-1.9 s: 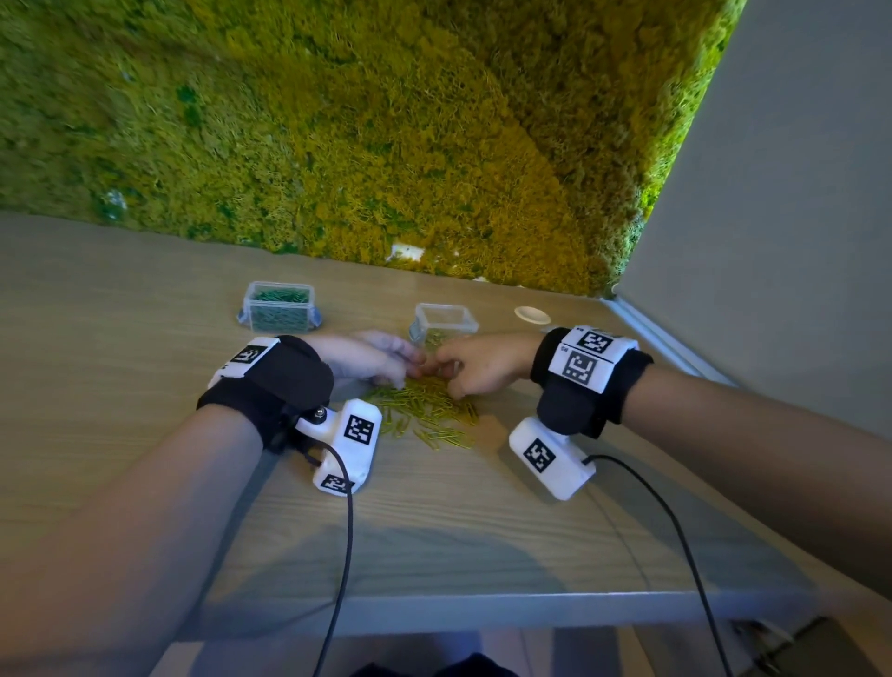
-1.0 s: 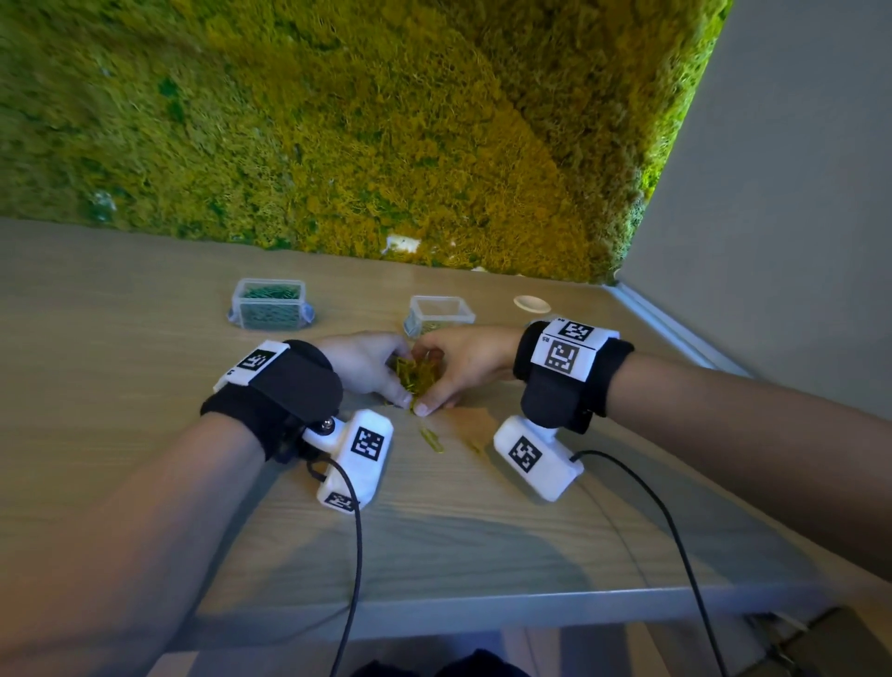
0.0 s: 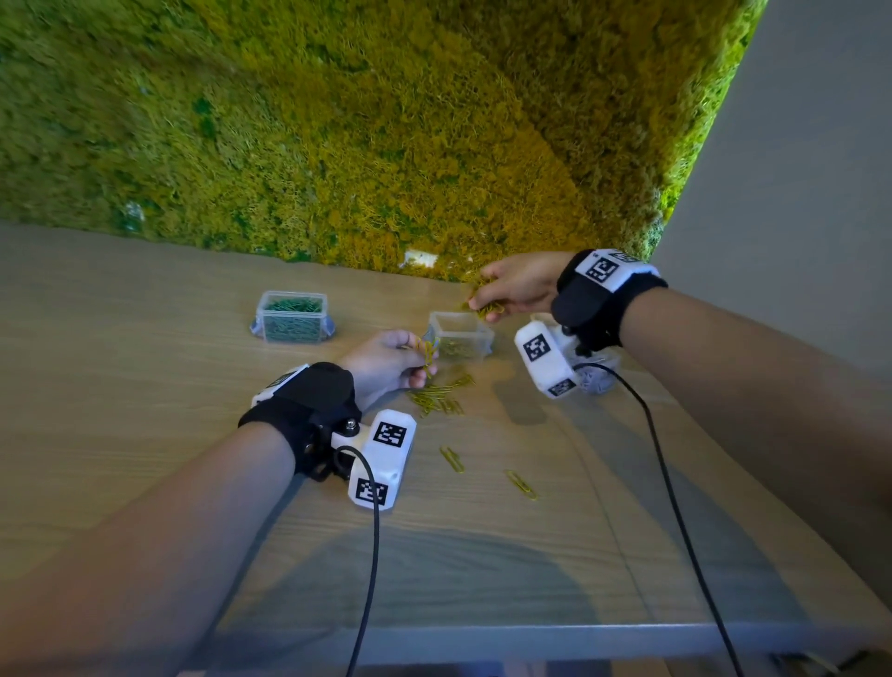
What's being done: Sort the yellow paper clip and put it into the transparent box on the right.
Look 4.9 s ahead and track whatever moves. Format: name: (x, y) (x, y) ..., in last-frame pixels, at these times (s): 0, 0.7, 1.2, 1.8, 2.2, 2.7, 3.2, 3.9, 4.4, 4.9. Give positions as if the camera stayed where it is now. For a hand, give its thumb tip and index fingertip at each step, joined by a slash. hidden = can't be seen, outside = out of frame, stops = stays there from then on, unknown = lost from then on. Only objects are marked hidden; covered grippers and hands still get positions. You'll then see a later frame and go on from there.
bunch of yellow paper clips: (484, 296) (432, 397) (432, 397) (434, 398) (444, 407) (429, 382) (423, 370) (425, 393) (423, 389) (404, 385)
left hand: (428, 357)/(431, 358) (425, 342)/(447, 348) (397, 373)/(414, 346) (407, 406)/(415, 359) (418, 432)/(428, 384) (416, 408)/(420, 374) (420, 392)/(413, 366) (394, 326)/(397, 328) (399, 362)/(399, 354) (402, 384)/(403, 374)
right hand: (470, 309)/(466, 295) (476, 361)/(457, 359) (515, 475)/(494, 419) (448, 423)/(454, 374) (460, 467)/(484, 423) (423, 408)/(421, 376) (421, 386)/(423, 378) (463, 309)/(461, 301) (431, 417)/(449, 390) (411, 399)/(408, 384)

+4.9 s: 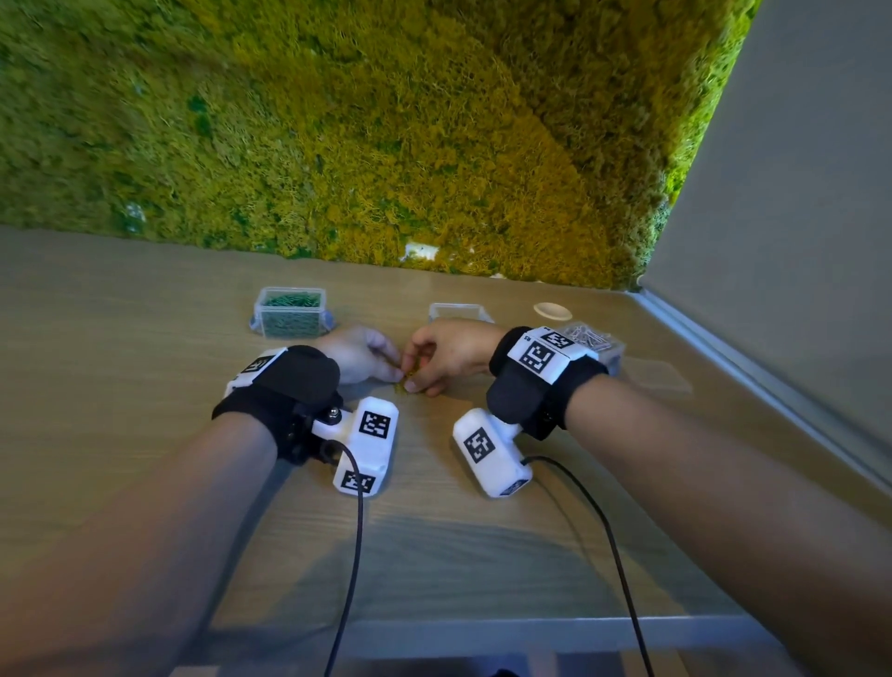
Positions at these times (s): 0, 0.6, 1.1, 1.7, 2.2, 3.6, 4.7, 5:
bunch of yellow paper clips: (404, 378) (425, 373) (422, 374) (420, 374) (415, 376) (460, 336) (460, 336) (455, 329)
left hand: (403, 377)/(403, 367) (408, 388)/(404, 383) (404, 357)/(405, 357) (367, 318)/(378, 314) (405, 369)/(410, 360) (401, 381)/(398, 369) (363, 350)/(350, 348) (360, 354)/(339, 367)
right hand: (411, 392)/(408, 377) (431, 367)/(430, 355) (455, 295)/(459, 287) (430, 391)/(392, 364) (423, 383)/(418, 376) (479, 295)/(482, 294) (467, 295)/(469, 287) (459, 340)/(456, 308)

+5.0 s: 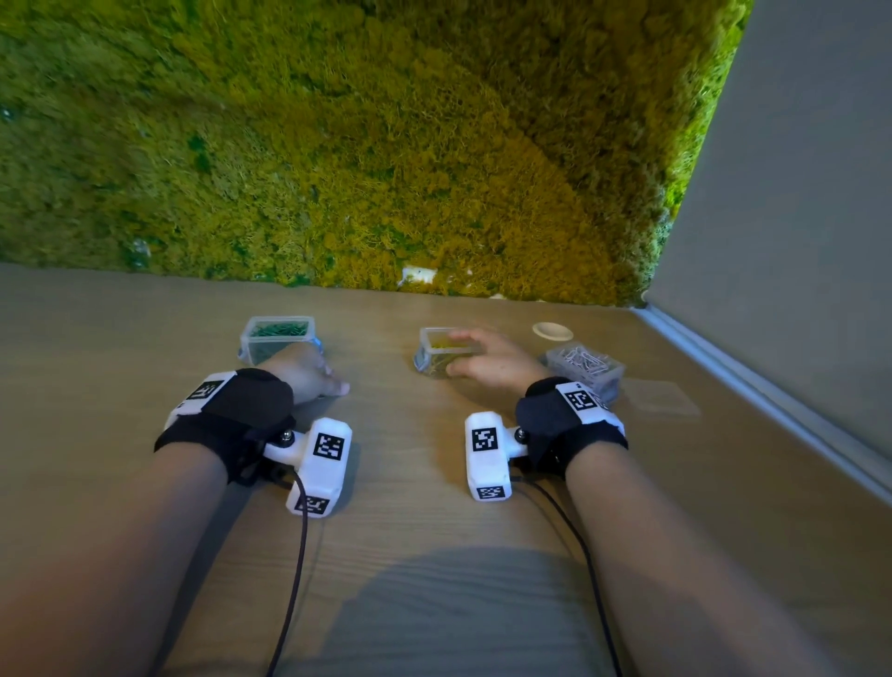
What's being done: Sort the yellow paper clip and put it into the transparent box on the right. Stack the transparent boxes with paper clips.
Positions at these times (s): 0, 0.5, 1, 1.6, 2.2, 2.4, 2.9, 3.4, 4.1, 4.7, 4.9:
bunch of yellow paper clips: (442, 355) (348, 397) (389, 373) (419, 396) stops
transparent box for yellow clips: (445, 350) (350, 388) (391, 376) (425, 378) (421, 383) (421, 393) (422, 396) (416, 395) (416, 398) (408, 388) (410, 388)
transparent box of white clips: (584, 373) (584, 373) (584, 373) (563, 377) (437, 328) (421, 350) (420, 350) (411, 352) stops
left hand: (348, 383)/(325, 397) (347, 295)/(357, 298) (395, 386)/(402, 344) (421, 403)/(404, 355) (409, 397)/(406, 354) (409, 405)/(411, 355) (420, 396)/(411, 362) (415, 397)/(412, 364) (403, 399)/(412, 352) (376, 384)/(398, 355) (400, 394)/(410, 356)
right hand: (448, 365)/(446, 332) (362, 407)/(381, 365) (396, 398)/(408, 339) (532, 348)/(530, 294) (420, 349)/(429, 298) (401, 364)/(410, 302) (406, 371)/(400, 302) (407, 366)/(410, 309) (416, 361)/(414, 309) (383, 519)/(367, 497) (376, 521)/(372, 511)

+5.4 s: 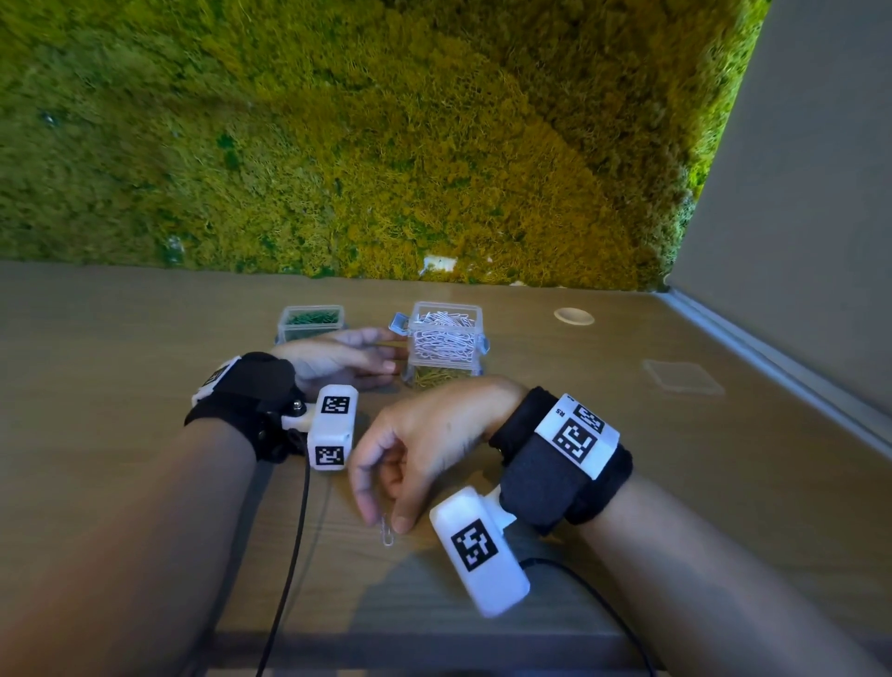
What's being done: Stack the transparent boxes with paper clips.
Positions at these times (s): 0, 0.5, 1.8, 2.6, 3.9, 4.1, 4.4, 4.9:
transparent box of white clips: (446, 335) (446, 335) (447, 335) (439, 338) (432, 337) (432, 337) (426, 339) (420, 353)
transparent box of green clips: (311, 324) (311, 324) (311, 324) (311, 324) (311, 324) (325, 325) (326, 314) (429, 291)
left hand: (397, 376)/(412, 348) (416, 382)/(417, 355) (416, 353)/(421, 331) (439, 365)/(441, 317) (311, 320)/(293, 281) (326, 351)/(307, 309) (325, 323)/(300, 287) (414, 302)/(408, 256)
right hand: (397, 530)/(373, 516) (411, 346)/(412, 349) (448, 306)/(454, 323) (444, 303)/(453, 329) (480, 322)/(463, 327) (451, 293)/(440, 270) (426, 331)/(430, 298) (430, 336)/(444, 287)

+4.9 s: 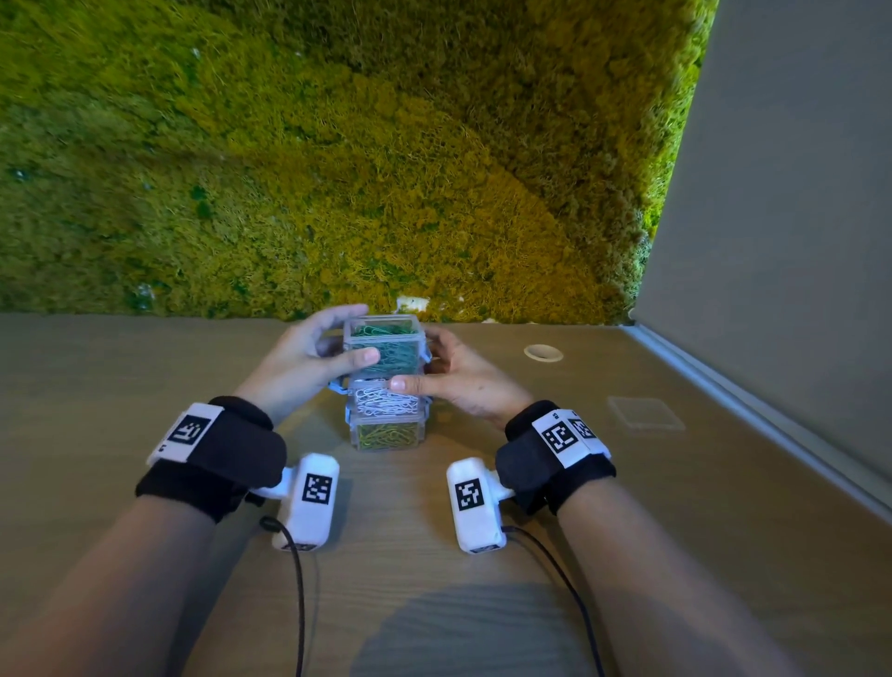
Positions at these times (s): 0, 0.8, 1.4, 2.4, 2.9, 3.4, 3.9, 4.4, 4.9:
left hand: (376, 353)/(371, 306) (373, 358)/(377, 311) (374, 354)/(364, 317) (382, 355)/(374, 314) (348, 354)/(362, 334) (345, 360)/(356, 365) (347, 372)/(353, 375) (341, 328)/(366, 307) (385, 356)/(357, 339)
right hand: (394, 384)/(410, 334) (397, 385)/(405, 349) (399, 382)/(409, 375) (404, 336)/(416, 297) (402, 339)/(401, 322) (401, 336)/(406, 306) (402, 336)/(407, 302) (442, 304)/(424, 316) (592, 427)/(602, 426)

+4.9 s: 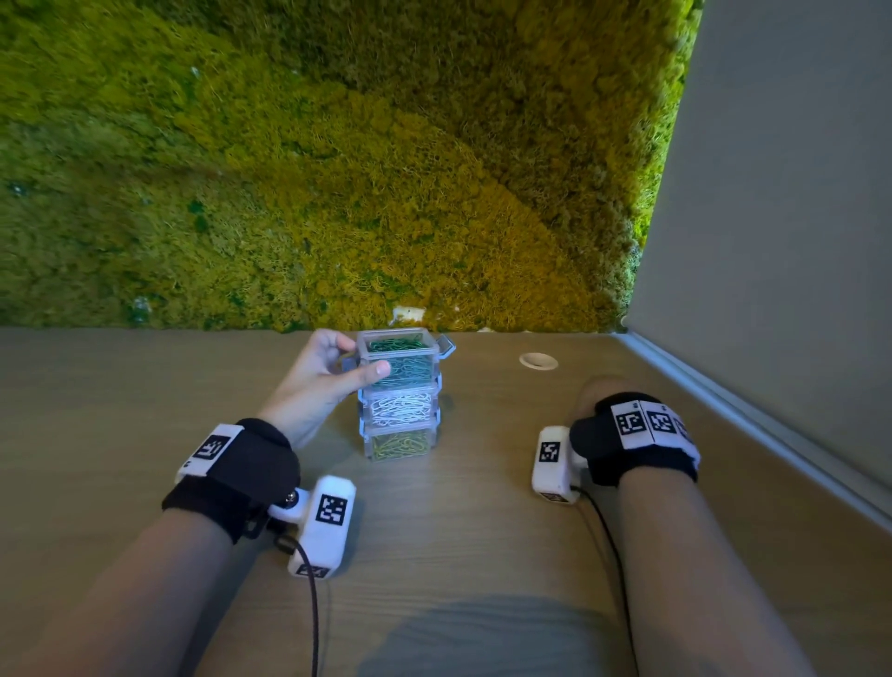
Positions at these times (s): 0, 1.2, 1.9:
transparent rectangular lid: hidden (429, 302) (405, 338)
left hand: (383, 367)/(356, 350) (396, 378)/(391, 334) (396, 348)/(361, 294)
right hand: (588, 434)/(597, 432) (454, 325)/(425, 299) (415, 341)/(401, 329)

